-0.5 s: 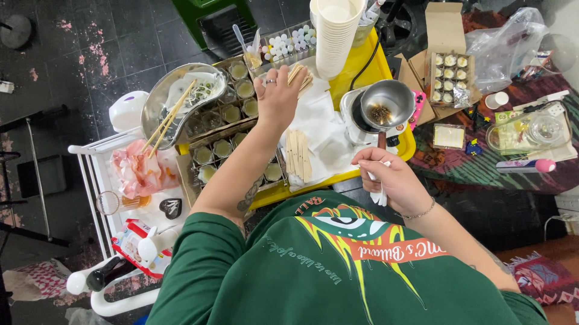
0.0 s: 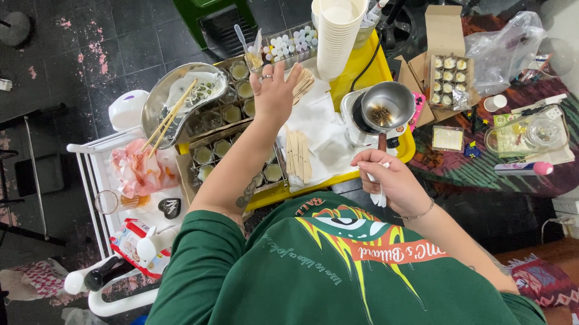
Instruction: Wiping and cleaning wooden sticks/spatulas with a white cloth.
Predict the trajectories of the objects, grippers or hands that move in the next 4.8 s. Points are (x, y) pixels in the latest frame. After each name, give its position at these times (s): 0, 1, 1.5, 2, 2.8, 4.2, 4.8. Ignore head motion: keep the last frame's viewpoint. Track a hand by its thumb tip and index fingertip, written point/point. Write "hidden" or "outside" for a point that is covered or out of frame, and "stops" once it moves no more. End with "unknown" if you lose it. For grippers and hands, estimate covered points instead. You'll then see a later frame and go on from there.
white cloth: (379, 189) (366, 179) (332, 173) (335, 182) (338, 178) (358, 158) (349, 188)
flat wooden stick: hidden (281, 86) (326, 161) (320, 160) (329, 161) (363, 133) (330, 152)
left hand: (280, 91)/(297, 65) (271, 67)/(272, 65) (312, 135)/(318, 130) (303, 136)/(310, 132) (321, 146)/(325, 142) (340, 173)/(329, 147) (317, 131)/(317, 129)
right hand: (362, 165)/(356, 166) (352, 165)/(342, 151) (321, 157)/(310, 150) (323, 163)/(312, 138) (338, 144)/(320, 136) (397, 113)/(342, 112) (365, 139)/(318, 144)

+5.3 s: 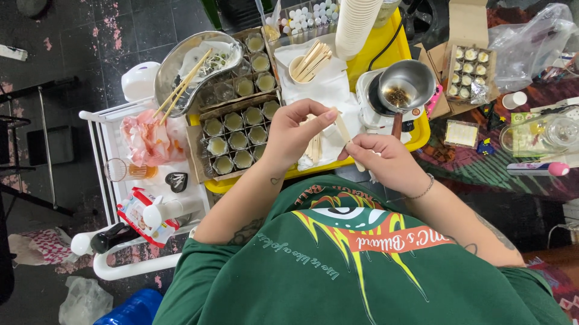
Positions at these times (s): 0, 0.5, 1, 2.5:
white cloth: (373, 176) (368, 161) (383, 175) (343, 162)
left hand: (331, 116)/(331, 118) (306, 92)/(307, 85) (308, 90)/(307, 91) (295, 92)/(294, 87)
right hand: (350, 150)/(343, 160) (350, 158)/(345, 165) (370, 145)/(365, 151) (333, 148)/(324, 130)

